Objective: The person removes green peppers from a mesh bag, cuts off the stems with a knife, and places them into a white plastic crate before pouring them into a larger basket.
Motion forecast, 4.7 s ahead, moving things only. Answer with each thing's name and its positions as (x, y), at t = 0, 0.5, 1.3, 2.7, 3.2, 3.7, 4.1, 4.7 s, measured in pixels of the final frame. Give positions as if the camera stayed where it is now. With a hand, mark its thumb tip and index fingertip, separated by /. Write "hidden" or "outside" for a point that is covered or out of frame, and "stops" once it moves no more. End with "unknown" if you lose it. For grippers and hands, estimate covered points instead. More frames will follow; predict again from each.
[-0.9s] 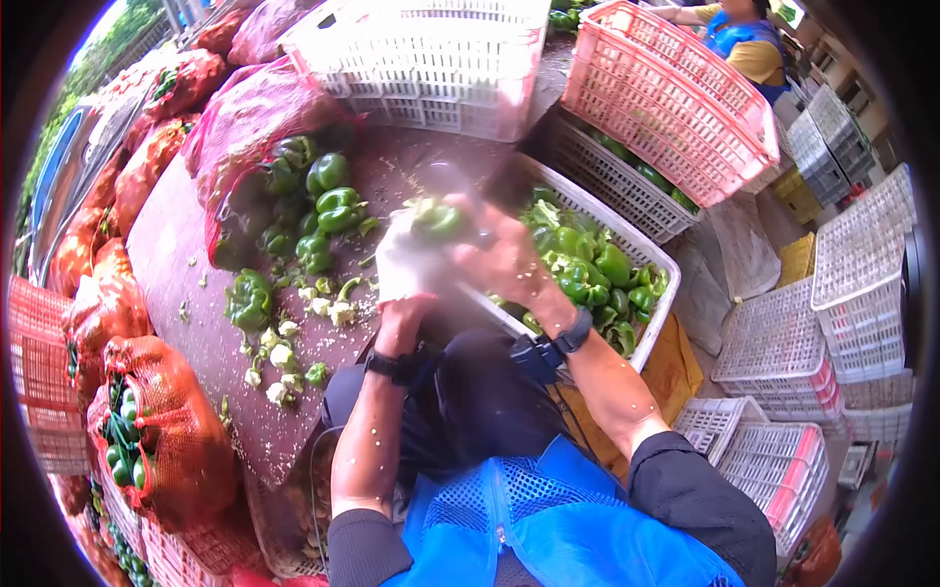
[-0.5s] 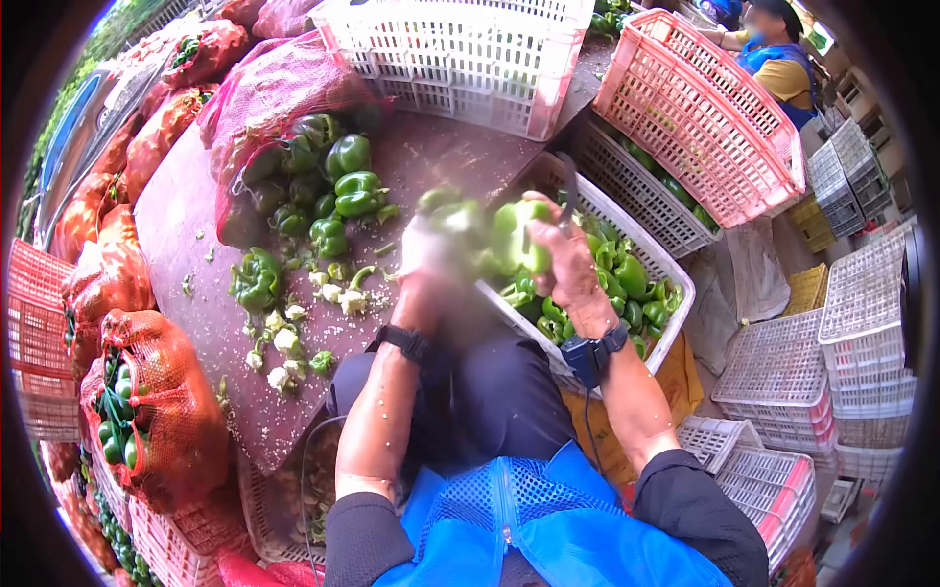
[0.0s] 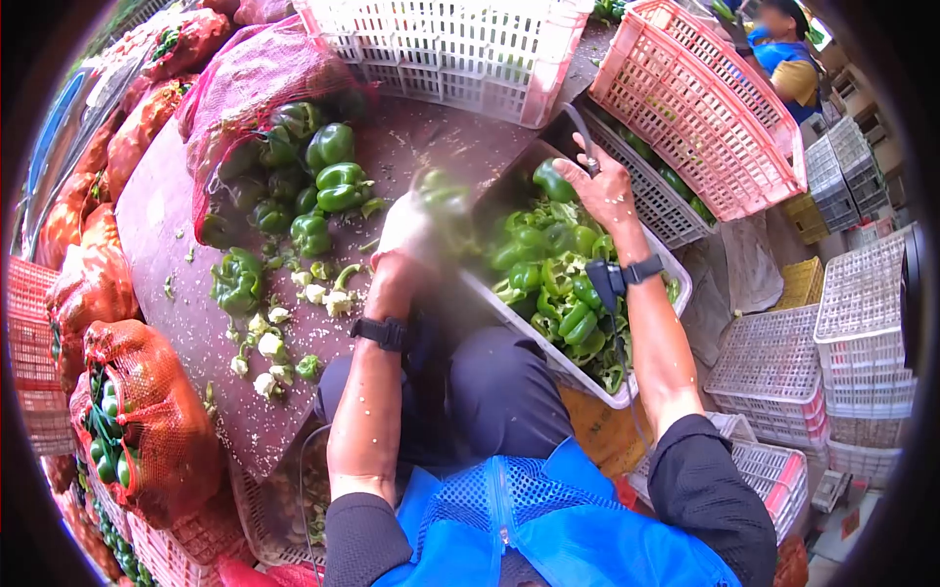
curved knife: (582, 136) (503, 217) (649, 169) (358, 171) (403, 185) (465, 206) (433, 181) (475, 191)
green bell pepper: (445, 200) (490, 236) hidden hidden hidden hidden hidden hidden
green bell pepper: (342, 186) (342, 186) (342, 186) (381, 194) (355, 185) (351, 198) (425, 233) (440, 250)
left hand: (419, 183)/(437, 187) (480, 252)/(475, 230) (520, 212)/(510, 197) (375, 207)/(376, 188) (363, 184)/(349, 181) (295, 173)/(338, 159) (379, 272)/(379, 256) (413, 228)/(427, 225)
right hand: (556, 168)/(582, 129) (502, 246)/(502, 215) (590, 194)/(606, 186) (382, 218)/(361, 149) (420, 217)/(422, 234) (464, 259)/(466, 253) (418, 290)/(413, 206) (455, 278)/(455, 237)

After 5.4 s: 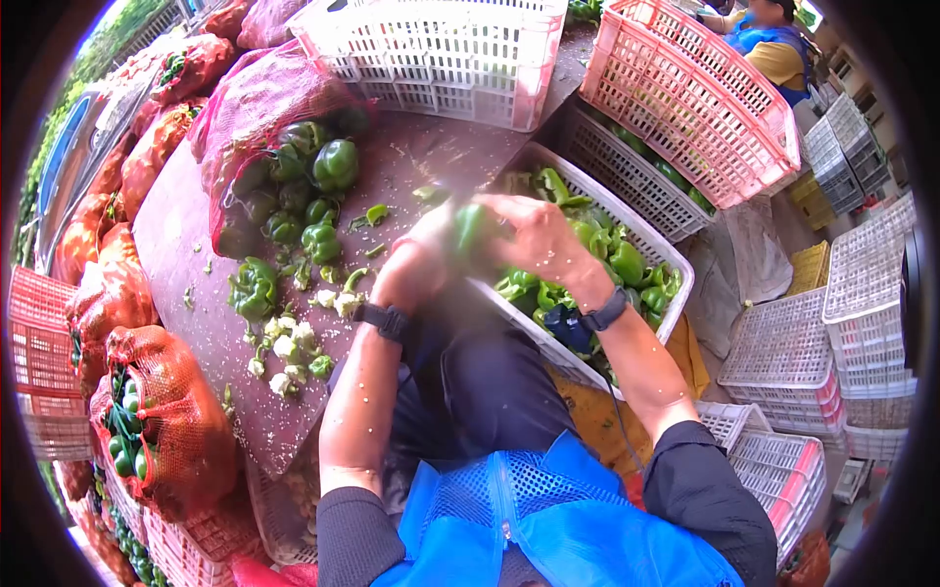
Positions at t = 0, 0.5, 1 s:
curved knife: (489, 198) (506, 203) (531, 184)
green bell pepper: (472, 232) (487, 213) (512, 203)
left hand: (478, 225)/(485, 210) (483, 204)/(474, 209) (490, 222)/(490, 207)
right hand: (481, 238)/(476, 197) (497, 200)/(501, 188) (523, 183)/(528, 168)

